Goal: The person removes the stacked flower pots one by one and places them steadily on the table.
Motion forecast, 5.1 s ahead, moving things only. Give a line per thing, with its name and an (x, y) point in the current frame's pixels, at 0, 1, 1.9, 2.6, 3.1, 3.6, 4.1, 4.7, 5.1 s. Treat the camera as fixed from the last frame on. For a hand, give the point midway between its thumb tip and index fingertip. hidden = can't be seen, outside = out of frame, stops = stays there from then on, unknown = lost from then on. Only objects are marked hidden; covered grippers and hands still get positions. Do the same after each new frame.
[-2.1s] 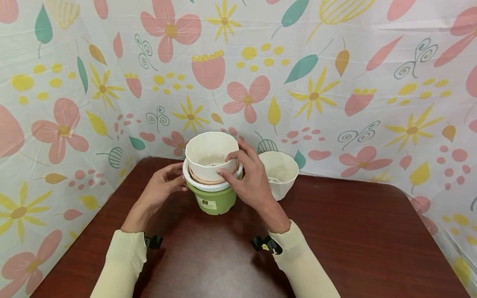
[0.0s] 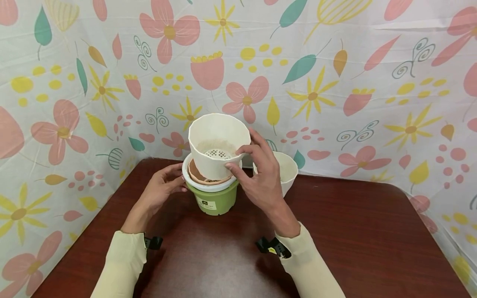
white ribbed flower pot: (218, 147) (224, 145) (236, 147) (246, 150) (254, 153) (262, 155) (269, 157) (283, 158) (287, 159)
right hand: (239, 159) (247, 160) (259, 164) (269, 168) (277, 171) (284, 175) (291, 177) (305, 178) (310, 179)

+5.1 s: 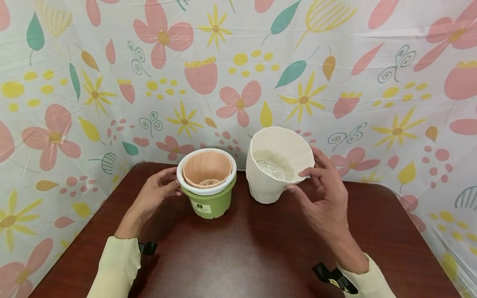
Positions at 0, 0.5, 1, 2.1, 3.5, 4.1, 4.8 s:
white ribbed flower pot: (279, 160) (294, 162) (306, 164) (324, 166) (331, 172) (327, 174) (324, 177)
right hand: (302, 179) (316, 180) (328, 182) (347, 184) (353, 187) (348, 189) (344, 192)

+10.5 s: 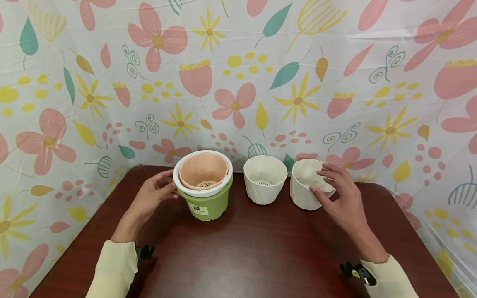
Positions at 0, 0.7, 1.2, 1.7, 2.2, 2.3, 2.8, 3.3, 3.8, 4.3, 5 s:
right hand: (323, 181) (311, 180) (305, 180) (298, 181) (291, 181) (289, 182) (283, 182) (276, 182) (267, 181) (259, 181) (251, 182)

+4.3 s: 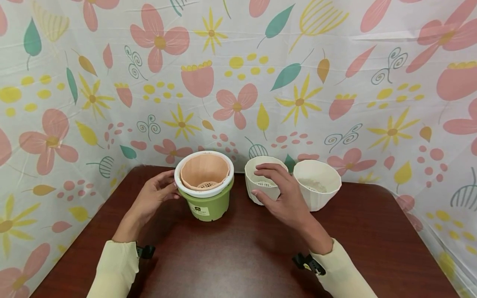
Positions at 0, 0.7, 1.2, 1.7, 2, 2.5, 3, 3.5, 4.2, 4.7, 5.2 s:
right hand: (261, 182) (253, 183) (244, 184) (236, 184) (232, 184) (226, 183) (225, 188) stops

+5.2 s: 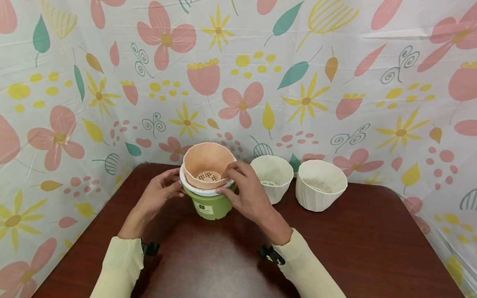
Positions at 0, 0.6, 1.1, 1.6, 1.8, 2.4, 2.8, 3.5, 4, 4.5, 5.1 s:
peach flower pot: (209, 166) (209, 166) (209, 164) (211, 162) (211, 162) (216, 158) (220, 156) (224, 154) (226, 154) (228, 157) (232, 160)
right hand: (227, 186) (227, 184) (228, 181) (229, 180) (230, 179) (236, 176) (240, 175) (245, 173) (248, 173) (252, 175) (256, 176)

